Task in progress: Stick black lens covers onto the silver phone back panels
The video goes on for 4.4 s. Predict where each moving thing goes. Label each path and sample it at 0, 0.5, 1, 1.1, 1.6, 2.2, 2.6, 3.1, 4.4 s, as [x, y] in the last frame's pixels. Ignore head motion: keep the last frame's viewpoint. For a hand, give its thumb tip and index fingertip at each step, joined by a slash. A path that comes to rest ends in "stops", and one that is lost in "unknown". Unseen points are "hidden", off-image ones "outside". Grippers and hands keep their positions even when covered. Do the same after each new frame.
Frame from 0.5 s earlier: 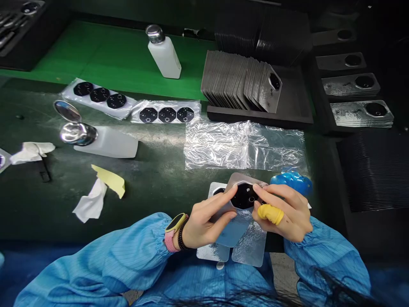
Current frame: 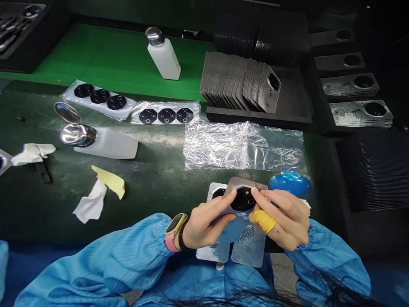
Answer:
left hand: [234, 213]/[240, 187] [232, 215]/[226, 185] [232, 210]/[228, 186] [232, 209]/[228, 184] [233, 205]/[232, 180] [234, 207]/[234, 179] [233, 207]/[235, 174] stops
right hand: [252, 204]/[254, 216] [264, 204]/[256, 208] [262, 196]/[262, 207] [261, 196]/[264, 211] [258, 196]/[265, 212] [255, 196]/[263, 212] [257, 196]/[263, 209] [259, 184]/[263, 185] [254, 186]/[258, 200]

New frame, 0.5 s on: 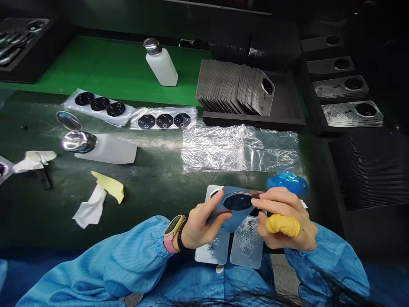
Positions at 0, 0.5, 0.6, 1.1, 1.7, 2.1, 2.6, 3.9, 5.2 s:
black round lens cover: [238, 202] [237, 198] [237, 197] [238, 194] [239, 196] [241, 201] [242, 192] [239, 194] [239, 196]
left hand: [229, 216]/[220, 187] [229, 211]/[223, 187] [228, 210]/[222, 186] [229, 206]/[226, 182] [230, 208]/[228, 180] [229, 209]/[230, 175] [230, 209]/[231, 173] [231, 209]/[233, 173] [230, 213]/[231, 177]
right hand: [258, 204]/[251, 208] [257, 197]/[256, 207] [255, 196]/[258, 211] [253, 196]/[260, 212] [251, 197]/[257, 212] [251, 197]/[257, 209] [254, 185]/[257, 186] [249, 187]/[254, 200] [252, 191]/[252, 205]

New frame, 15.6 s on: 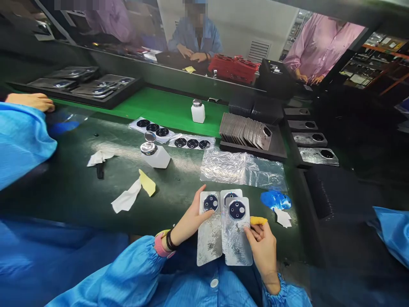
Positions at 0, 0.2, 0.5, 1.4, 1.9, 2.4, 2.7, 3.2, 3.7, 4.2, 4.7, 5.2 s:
silver phone back panel: [210, 228] [207, 221] [201, 221] stops
silver phone back panel: [238, 231] [241, 230] [260, 229] [250, 227] stops
clear sheet of black lens covers: [191, 142] [191, 142] [191, 142] [191, 142] [192, 143] [192, 143] [192, 143] [194, 143] [193, 144] [198, 143] [202, 119] [271, 157]
left hand: [217, 208]/[209, 186] [215, 202]/[198, 176] [232, 242]/[244, 223] [206, 149]/[206, 144] [204, 153]/[206, 147] [202, 150]/[205, 145] [201, 149]/[207, 143] [203, 150]/[204, 146] [205, 147]/[206, 142] [206, 140]/[204, 135] [201, 109]/[210, 105] [262, 158]/[261, 150]
right hand: [243, 224]/[248, 223] [251, 222]/[252, 220] [267, 219]/[268, 220] [256, 219]/[254, 211] [257, 218]/[253, 212] [257, 219]/[253, 211] [257, 219]/[253, 212] [257, 218]/[253, 212] [256, 218]/[253, 212] [256, 219]/[252, 213] [266, 212]/[262, 202] [273, 152]/[280, 159]

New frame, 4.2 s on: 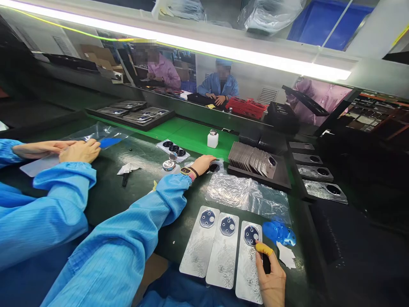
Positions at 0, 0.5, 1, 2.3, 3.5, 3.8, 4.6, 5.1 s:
clear sheet of black lens covers: [208, 165] [217, 146] [272, 180] [265, 180] [263, 175] [274, 183] [272, 197] [272, 200]
left hand: [216, 162]/[215, 159] [216, 139]/[224, 136] [262, 184]/[262, 177] [249, 182]/[259, 195] [250, 181]/[261, 163] [259, 210]/[280, 202] [256, 184]/[252, 187] [254, 189]/[251, 191]
right hand: [257, 251]/[253, 245] [266, 242]/[264, 232] [271, 180]/[279, 187] [268, 189]/[273, 190] [293, 177]/[297, 177] [281, 184]/[282, 182] [287, 194]/[288, 194] [286, 196]/[287, 197]

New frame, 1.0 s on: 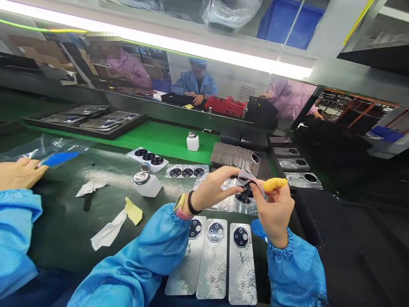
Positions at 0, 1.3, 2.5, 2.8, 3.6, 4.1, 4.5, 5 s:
clear sheet of black lens covers: [246, 187] [237, 196] [239, 182] [252, 187] [255, 195] [256, 197] stops
left hand: [244, 186]/[244, 178] [230, 187]/[242, 198] [233, 184]/[242, 164] [245, 211]/[264, 200] [241, 184]/[238, 187] [241, 188]/[239, 191] [240, 191]/[238, 191] [238, 191]/[237, 188]
right hand: [252, 181]/[260, 186] [248, 192]/[255, 190] [273, 174]/[277, 174] [263, 183]/[264, 179] [272, 188]/[273, 189] [271, 191]/[273, 191] [271, 194]/[273, 195] [272, 202]/[273, 202]

